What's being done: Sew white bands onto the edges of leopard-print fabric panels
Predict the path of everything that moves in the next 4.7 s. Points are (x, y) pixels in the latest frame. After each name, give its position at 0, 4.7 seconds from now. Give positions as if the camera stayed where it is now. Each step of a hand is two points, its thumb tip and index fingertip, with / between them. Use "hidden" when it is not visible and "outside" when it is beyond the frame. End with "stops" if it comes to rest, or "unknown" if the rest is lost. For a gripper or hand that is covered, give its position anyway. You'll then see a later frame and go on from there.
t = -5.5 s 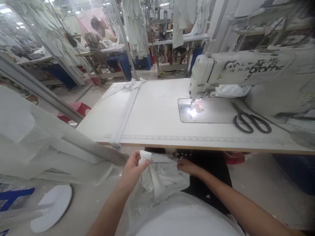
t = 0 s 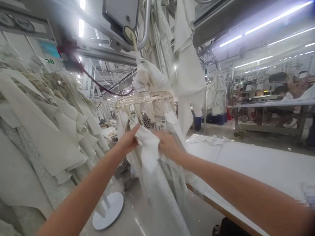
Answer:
right hand: (156, 141)/(148, 133) outside

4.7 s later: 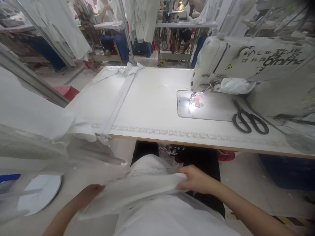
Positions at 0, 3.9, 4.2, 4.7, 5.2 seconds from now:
leopard-print fabric panel: (133, 193) hidden (176, 113) stops
white fabric band: hidden hidden (258, 173) (215, 178) (228, 178)
right hand: (178, 185)/(184, 184) (202, 181)/(195, 157) (277, 211)/(253, 193) (246, 192)/(243, 193) unknown

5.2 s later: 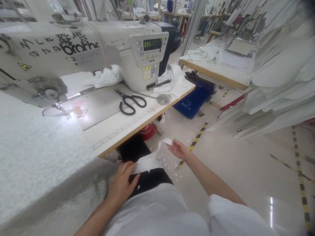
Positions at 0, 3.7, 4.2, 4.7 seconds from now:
leopard-print fabric panel: (42, 161) (27, 179) (15, 185) (13, 187)
white fabric band: (150, 161) (71, 155) (72, 159) (76, 161)
left hand: (134, 173)/(135, 165) (63, 134)/(66, 123) (66, 147)/(70, 134) (63, 134)/(64, 124)

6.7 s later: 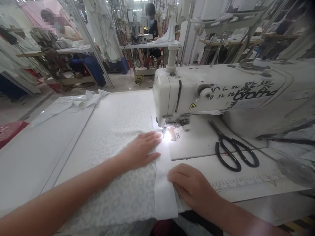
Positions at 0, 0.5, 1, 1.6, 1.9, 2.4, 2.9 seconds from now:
leopard-print fabric panel: (118, 170) (116, 171) (116, 177) (118, 193) (119, 189) (111, 198) (118, 161)
white fabric band: (163, 174) (160, 171) (164, 178) (169, 196) (169, 193) (169, 195) (164, 164)
left hand: (160, 154)/(164, 141) (154, 139)/(157, 129) outside/(171, 227) outside outside outside (158, 174)/(162, 160)
right hand: (175, 179)/(168, 186) (176, 157)/(165, 157) outside outside outside outside (180, 205)/(172, 209)

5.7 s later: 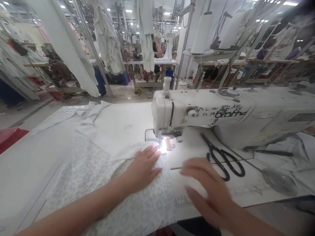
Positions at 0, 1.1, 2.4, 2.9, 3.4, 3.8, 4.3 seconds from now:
leopard-print fabric panel: (108, 187) (116, 181) (68, 220) outside (73, 234) outside (73, 230)
white fabric band: (116, 146) (118, 138) (102, 192) (107, 210) (111, 206) (110, 209) (111, 202)
black scissors: (220, 157) (220, 157) outside outside outside outside outside
left hand: (160, 168)/(163, 153) (159, 157)/(161, 145) (160, 235)/(161, 228) outside outside outside outside

